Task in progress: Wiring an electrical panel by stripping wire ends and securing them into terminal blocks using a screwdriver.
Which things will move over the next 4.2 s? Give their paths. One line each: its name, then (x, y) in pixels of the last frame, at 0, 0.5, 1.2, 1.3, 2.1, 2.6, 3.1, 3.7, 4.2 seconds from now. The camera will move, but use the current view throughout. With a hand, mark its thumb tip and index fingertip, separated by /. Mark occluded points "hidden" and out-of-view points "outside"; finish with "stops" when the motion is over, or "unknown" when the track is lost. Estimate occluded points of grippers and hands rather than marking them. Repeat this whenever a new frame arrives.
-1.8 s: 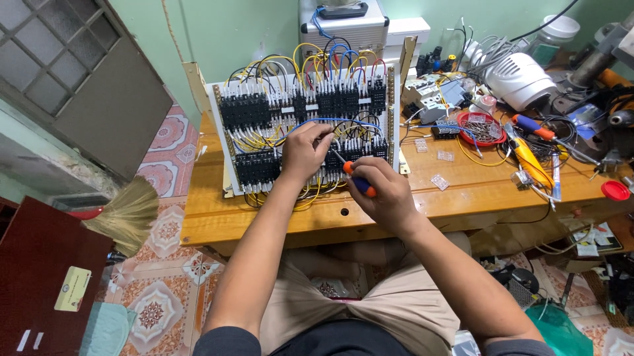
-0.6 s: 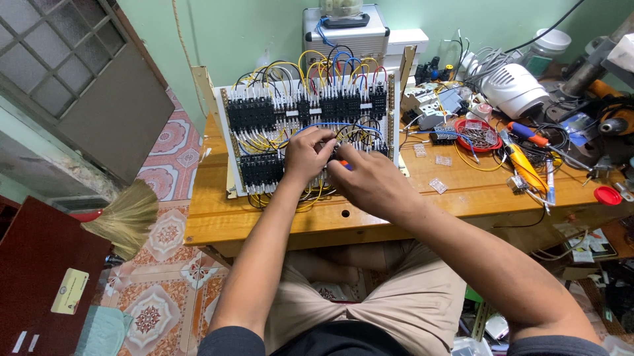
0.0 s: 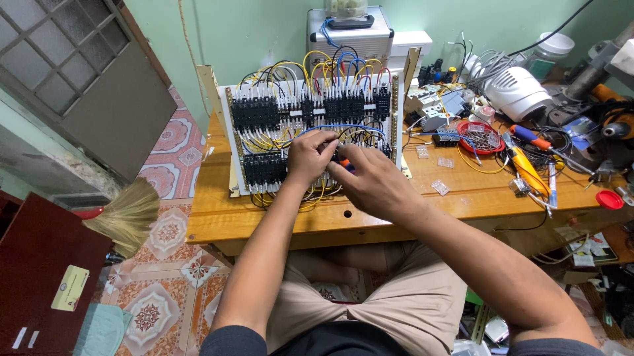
orange and blue screwdriver: (345, 162) (348, 160) (356, 156) (360, 156) (362, 158) (354, 156) (354, 157) (353, 158) hidden
right hand: (343, 175)/(330, 166) (348, 173)/(333, 164) (363, 162)/(356, 150) (368, 159)/(361, 150) (371, 162)/(370, 160) (357, 163)/(356, 163) (349, 174)/(350, 164) (346, 175)/(346, 161) (345, 174)/(351, 165)

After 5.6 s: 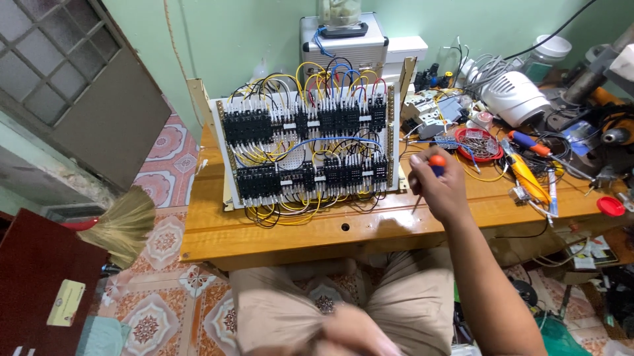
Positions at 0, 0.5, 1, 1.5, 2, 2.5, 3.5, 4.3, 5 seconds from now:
orange and blue screwdriver: (429, 176) (416, 178) (413, 173) (397, 153) (395, 150) (390, 154) (479, 188) (479, 165) (409, 237)
short blue wire with white ends: (451, 139) (451, 139) (451, 139) (451, 139) (451, 139) (451, 139) (451, 139) (464, 142) (351, 204)
right hand: (414, 159)/(415, 171) (394, 157)/(397, 166) (388, 157)/(394, 157) (382, 153)/(383, 144) (381, 148)/(380, 139) (381, 148)/(378, 138) (462, 182)/(475, 162) (476, 168)/(483, 160) (381, 231)/(380, 219)

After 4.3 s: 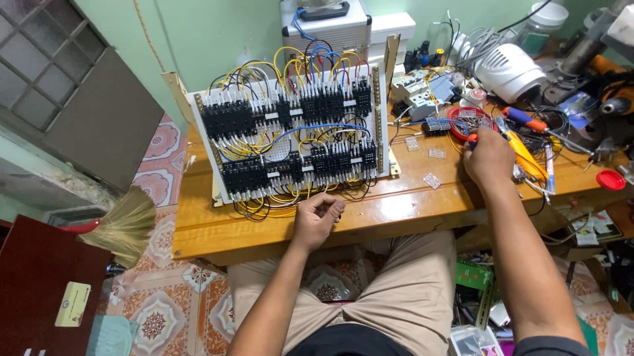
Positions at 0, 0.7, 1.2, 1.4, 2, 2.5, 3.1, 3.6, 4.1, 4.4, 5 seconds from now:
orange and blue screwdriver: (472, 144) (391, 221) (387, 220) (389, 223) (405, 217) (422, 235) (396, 169) (389, 161) stops
short blue wire with white ends: (454, 121) (327, 190) (303, 198) (306, 199) (332, 164) (355, 116) (347, 117) (347, 118) (345, 112) (348, 108) (350, 112)
left hand: (343, 201)/(343, 204) (363, 203)/(364, 195) (342, 196)/(344, 198) (346, 199)/(348, 202) (363, 173)/(364, 174) (372, 131)/(368, 129) (372, 133)/(369, 130) (372, 133)/(370, 130) (371, 132)/(370, 129) (372, 132)/(373, 128) (372, 134)/(375, 133)
right hand: (468, 147)/(475, 138) (363, 216)/(361, 204) (356, 208)/(358, 204) (357, 211)/(359, 207) (388, 202)/(387, 192) (417, 210)/(417, 215) (390, 190)/(405, 176) (387, 169)/(390, 163) (387, 169)/(390, 159) (390, 170)/(393, 158) (391, 173)/(393, 161)

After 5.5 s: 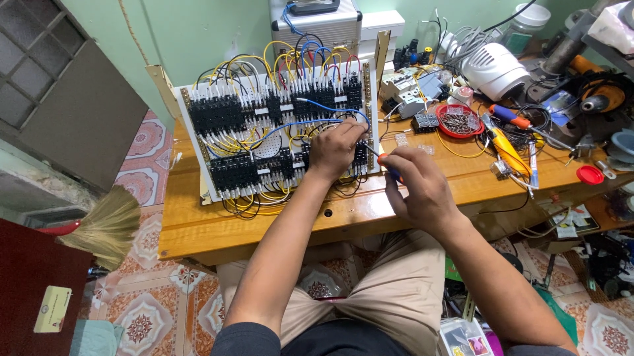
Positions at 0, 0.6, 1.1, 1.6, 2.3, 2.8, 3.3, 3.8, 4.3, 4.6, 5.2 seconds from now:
short blue wire with white ends: (342, 111) (344, 111) (345, 120) (340, 114) (343, 118) (341, 113) (346, 124) stops
right hand: (386, 170)/(382, 159) (385, 169)/(382, 162) (393, 174)/(382, 167) (389, 171)/(381, 167) (394, 168)/(384, 162) (390, 167)/(384, 163) (391, 171)/(381, 161) (388, 169)/(386, 146) stops

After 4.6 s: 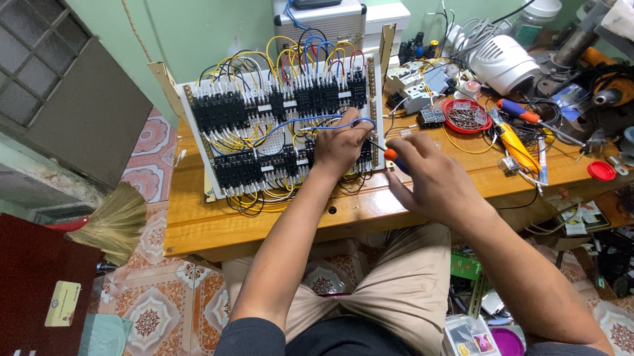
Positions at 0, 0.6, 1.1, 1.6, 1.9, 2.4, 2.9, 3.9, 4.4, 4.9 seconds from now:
orange and blue screwdriver: (390, 154) (391, 155) (390, 154) (386, 153) (386, 154) (386, 155) (386, 157) (385, 159) (384, 156) (352, 172)
short blue wire with white ends: (350, 124) (351, 122) (350, 123) (352, 124) (350, 125) (350, 96) (350, 101) (340, 112) stops
left hand: (373, 130)/(368, 132) (374, 130)/(368, 132) (374, 130)/(368, 133) (373, 130)/(367, 134) (373, 129)/(367, 134) (368, 137)/(369, 132) (313, 95)/(314, 85) (304, 136)/(305, 134) stops
right hand: (390, 169)/(389, 145) (390, 167)/(391, 143) (393, 168)/(390, 143) (389, 164)/(389, 153) (391, 164)/(393, 158) (389, 165)/(399, 160) (388, 167)/(398, 162) (387, 171)/(395, 164) (386, 166)/(394, 158) (355, 183)/(360, 176)

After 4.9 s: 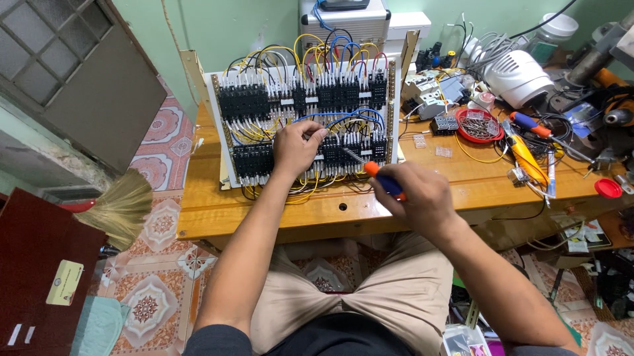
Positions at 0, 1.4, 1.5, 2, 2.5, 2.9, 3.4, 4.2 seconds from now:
orange and blue screwdriver: (371, 169) (337, 171) (334, 170) (331, 167) (327, 166) (333, 169) (339, 165) (359, 166)
right hand: (374, 181)/(380, 174) (337, 184)/(343, 176) (336, 183)/(341, 176) (319, 184)/(324, 172) (325, 181)/(310, 167) (333, 181)/(322, 173) (346, 181)/(339, 178) (369, 178)/(365, 177)

